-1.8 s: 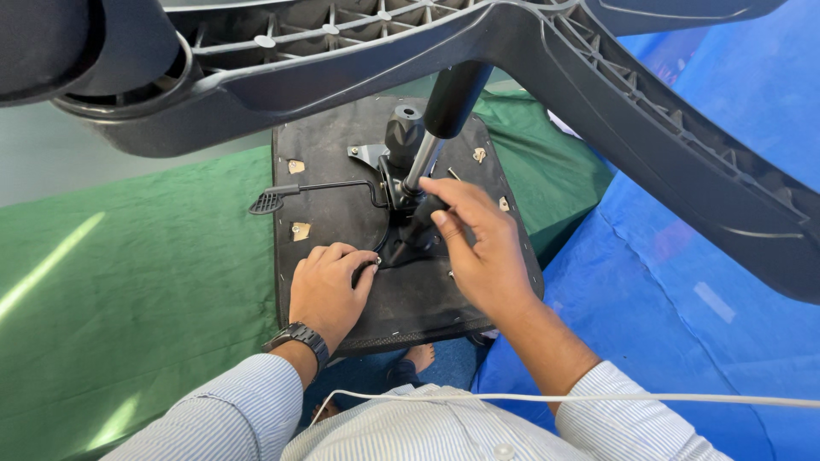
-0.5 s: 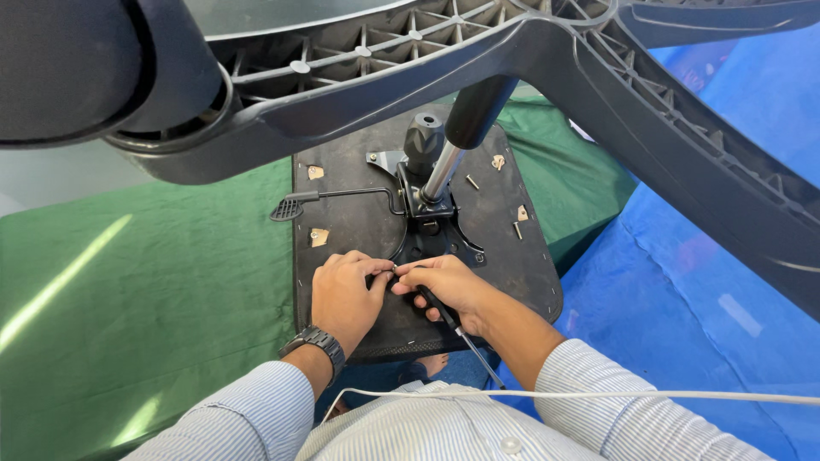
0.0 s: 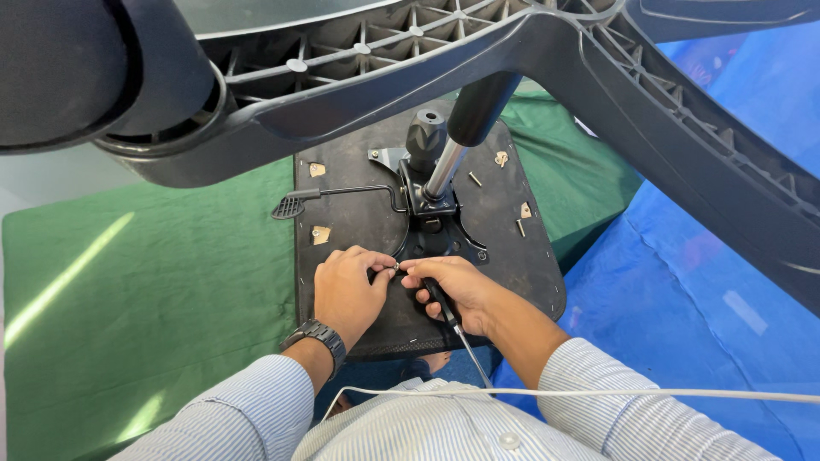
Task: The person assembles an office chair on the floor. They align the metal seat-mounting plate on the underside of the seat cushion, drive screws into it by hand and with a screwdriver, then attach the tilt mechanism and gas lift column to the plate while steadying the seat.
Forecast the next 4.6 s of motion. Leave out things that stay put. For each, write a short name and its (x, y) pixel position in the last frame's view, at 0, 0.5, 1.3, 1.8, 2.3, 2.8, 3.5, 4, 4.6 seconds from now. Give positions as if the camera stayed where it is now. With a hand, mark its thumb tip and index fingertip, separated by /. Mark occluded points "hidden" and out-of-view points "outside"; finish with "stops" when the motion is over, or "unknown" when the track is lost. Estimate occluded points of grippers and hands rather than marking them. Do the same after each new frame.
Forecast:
black-handled screwdriver: (452, 318) (451, 321) (450, 317) (464, 313) (466, 314) (456, 286) (418, 234) (417, 234) (411, 245)
right hand: (411, 268)/(402, 268) (410, 270)/(397, 268) (412, 268)/(410, 263) (428, 265)/(435, 258) (430, 266)/(435, 260) (421, 241)/(421, 230) (415, 210)/(411, 184) (421, 215)/(414, 178) (413, 229)/(402, 196)

